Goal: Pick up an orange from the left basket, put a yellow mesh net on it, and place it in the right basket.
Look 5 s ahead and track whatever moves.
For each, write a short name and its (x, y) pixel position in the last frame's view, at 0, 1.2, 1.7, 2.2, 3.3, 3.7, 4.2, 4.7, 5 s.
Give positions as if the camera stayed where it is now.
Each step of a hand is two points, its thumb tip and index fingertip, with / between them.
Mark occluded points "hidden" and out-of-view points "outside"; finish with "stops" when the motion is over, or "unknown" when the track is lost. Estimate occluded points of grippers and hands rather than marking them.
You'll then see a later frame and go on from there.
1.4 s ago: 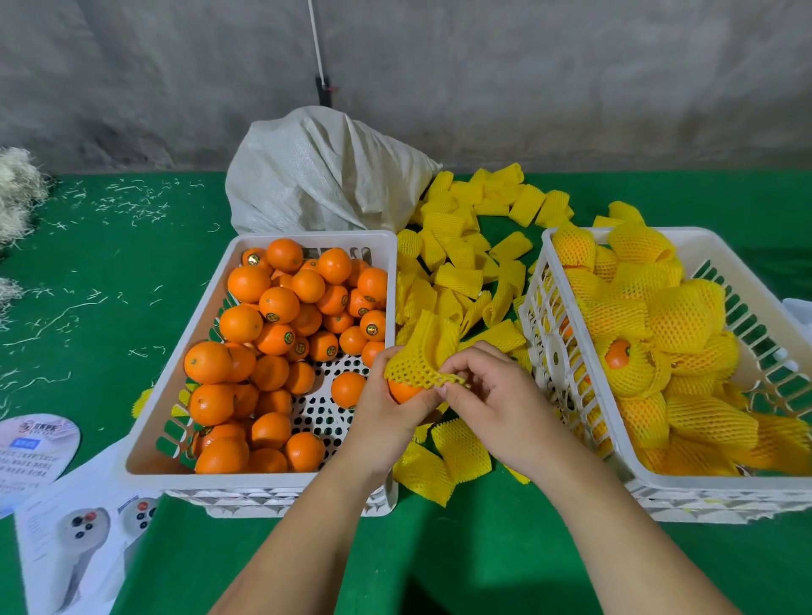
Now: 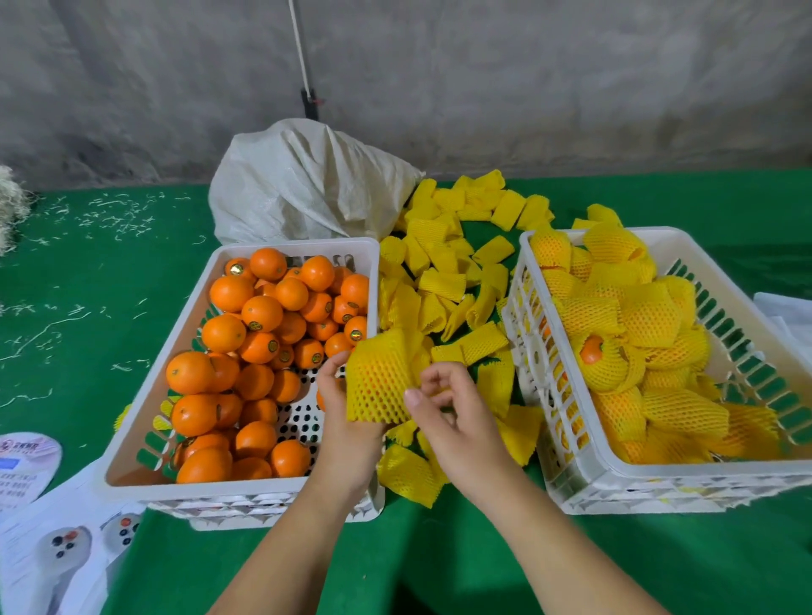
orange: (378, 380) (642, 436) stops
yellow mesh net: (378, 377) (642, 435) stops
orange: (324, 397) (324, 397) (324, 397) hidden (399, 375) (405, 382) (415, 400) (397, 387) (400, 373)
yellow mesh net: (446, 442) (446, 442) (446, 442) (438, 416) (419, 398) (438, 389) (433, 366) (424, 358) (415, 348)
right hand: (401, 391)/(411, 373) (465, 468)/(464, 460) (505, 444)/(494, 398) (452, 417)/(446, 387) (414, 393)/(420, 359) (436, 389)/(438, 362) (449, 369)/(442, 358) (430, 388)/(420, 373) (425, 392)/(418, 353)

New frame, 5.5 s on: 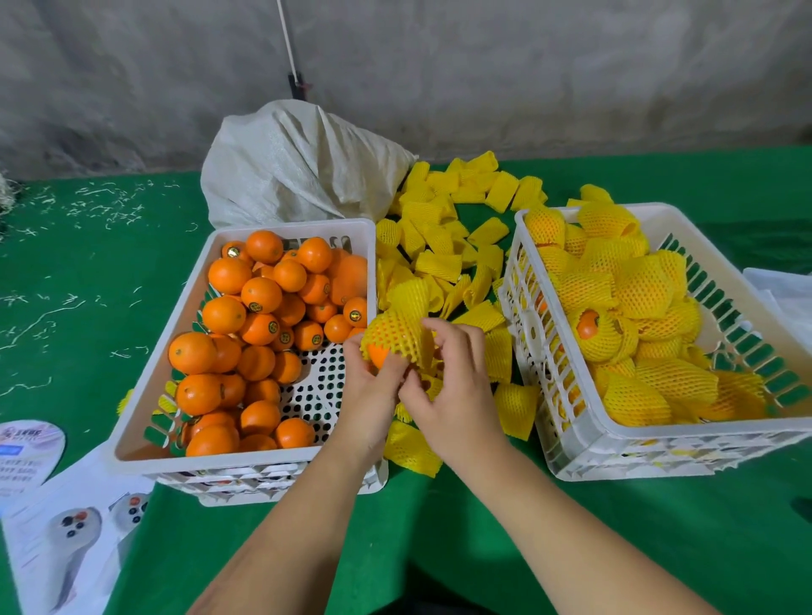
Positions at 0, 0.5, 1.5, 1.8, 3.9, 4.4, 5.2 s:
orange: (392, 345) (402, 352) (403, 358) (405, 355) hidden hidden hidden
yellow mesh net: (400, 326) (402, 334) (407, 343) (411, 345) hidden hidden (678, 341)
orange: (260, 417) (260, 417) (260, 417) (260, 417) (260, 417) (317, 376) (367, 364)
yellow mesh net: (412, 449) (412, 449) (412, 449) (412, 449) (412, 449) (394, 467) (378, 342)
left hand: (407, 353)/(390, 332) (413, 357)/(397, 333) (435, 383)/(395, 337) (428, 365)/(394, 327) (302, 432)/(311, 405) (334, 385)/(315, 356) (375, 365)/(367, 336)
right hand: (411, 368)/(422, 323) (441, 345)/(425, 311) (434, 357)/(412, 324) (451, 347)/(440, 326) (433, 493)/(413, 477) (423, 505)/(409, 476) (403, 359)/(395, 346)

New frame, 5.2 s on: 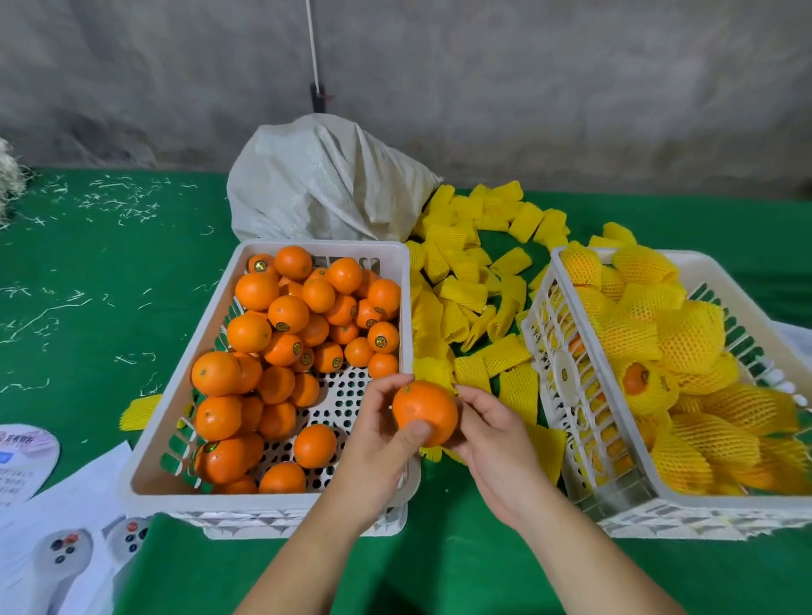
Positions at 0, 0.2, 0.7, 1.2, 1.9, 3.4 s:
orange: (425, 412) (418, 421) (418, 418) (426, 434) (394, 409) (404, 396)
yellow mesh net: (434, 387) (446, 400) (458, 388) (441, 383) (416, 373) (413, 378)
left hand: (433, 413)/(417, 377) (422, 412)/(426, 385) (419, 400)/(429, 379) (450, 429)/(437, 384) (405, 400)/(389, 370) (431, 406)/(398, 381)
right hand: (447, 401)/(440, 386) (439, 427)/(442, 390) (464, 392)/(466, 385) (458, 387)/(458, 381) (463, 407)/(448, 395) (449, 404)/(433, 387)

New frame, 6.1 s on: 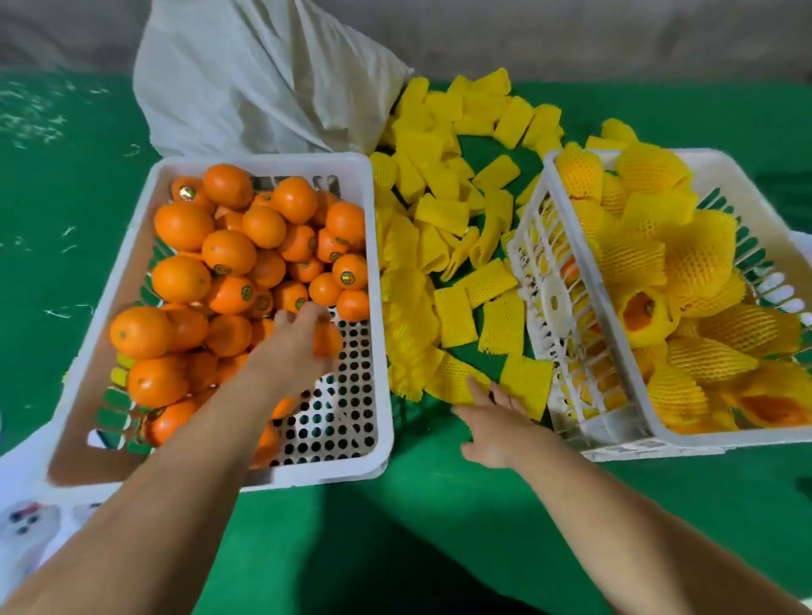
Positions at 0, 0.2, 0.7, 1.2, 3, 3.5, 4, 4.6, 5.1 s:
orange: (320, 340) (314, 319) (377, 342) (389, 379) (441, 401) (590, 372) (703, 350) stops
yellow mesh net: (455, 380) (453, 378) (418, 340) (407, 286) (440, 399) (722, 269) (706, 347) stops
orange: (284, 403) (284, 403) (284, 403) (284, 403) (284, 403) (295, 353) (305, 309) (386, 331) (410, 352)
yellow mesh net: (525, 384) (525, 384) (525, 384) (525, 384) (525, 384) (525, 384) (525, 384) (471, 366) (456, 305)
left hand: (339, 359)/(328, 316) (348, 328)/(308, 288) (341, 363)/(367, 343) (388, 396)/(408, 354) (456, 435)/(434, 357) unknown
right hand: (463, 440)/(450, 408) (462, 399)/(450, 376) (432, 335)/(416, 318) (401, 327)/(398, 315) (433, 340)/(437, 326) (705, 277)/(740, 251) (564, 326)/(577, 282) (485, 359)/(481, 348) (453, 296)/(461, 298)

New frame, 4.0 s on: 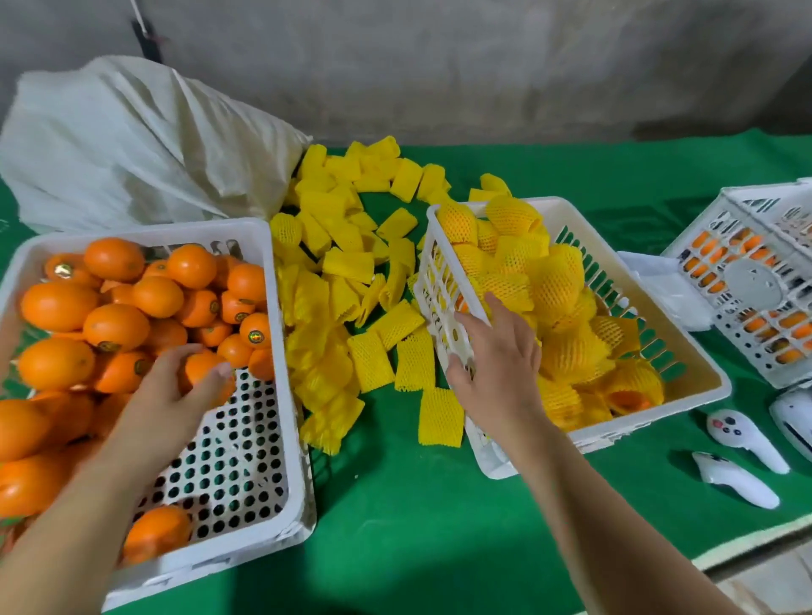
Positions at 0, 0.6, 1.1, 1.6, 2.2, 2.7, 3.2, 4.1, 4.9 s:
orange: (207, 377) (286, 387) (309, 406) (305, 408) (295, 400) (293, 404) (298, 390) (288, 403) (327, 393)
yellow mesh net: (441, 417) (379, 407) (348, 353) (308, 378) (289, 370) (293, 371) (309, 376) (289, 385) (327, 390)
left hand: (234, 365)/(209, 348) (312, 394)/(255, 345) (304, 415)/(302, 361) (324, 419)/(270, 367) (313, 426)/(280, 368) (303, 413)/(256, 381) (307, 408)/(262, 378) (304, 406)/(270, 366) (346, 430)/(288, 379)
right hand: (451, 356)/(457, 317) (393, 397)/(388, 388) (345, 344)/(353, 345) (333, 369)/(329, 364) (314, 387)/(297, 364) (351, 383)/(344, 358) (323, 428)/(332, 415) (351, 397)/(347, 383) (311, 407)/(344, 357)

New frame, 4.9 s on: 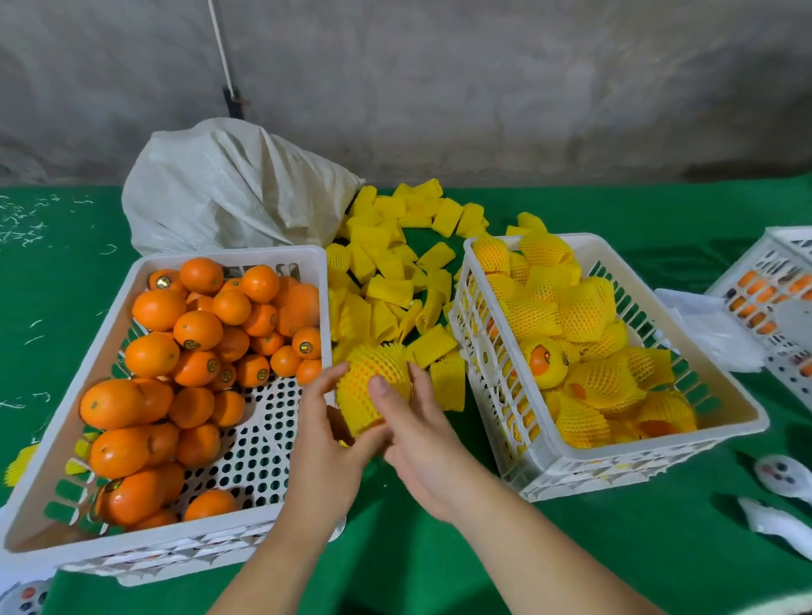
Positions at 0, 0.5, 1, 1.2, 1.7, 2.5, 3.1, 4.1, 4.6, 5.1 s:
orange: (374, 388) (646, 321) (656, 373) stops
yellow mesh net: (374, 384) (647, 317) (657, 370) stops
orange: (307, 342) (307, 342) (307, 342) (307, 342) (307, 342) (271, 360) (339, 446) (350, 408) (344, 386) (401, 397)
yellow mesh net: hidden (371, 425) (371, 425) (371, 425) (372, 419) (341, 384) (348, 363) (346, 383) (333, 380) (401, 399)
left hand: (389, 419)/(345, 368) (308, 407)/(294, 371) (300, 478)/(317, 419) (301, 403)/(305, 355) (321, 361)/(307, 324) (276, 336)/(279, 341) (332, 442)/(352, 398) (371, 406)/(347, 370) (352, 413)/(334, 364) (420, 430)/(397, 362)
right hand: (364, 386)/(390, 358) (601, 327)/(668, 287) (404, 422)/(396, 395) (400, 436)/(394, 427) (377, 435)/(377, 439) (347, 399)/(339, 394) (355, 383)/(360, 383) (375, 396)/(367, 382) (385, 400)/(375, 356) (381, 388)/(394, 352)

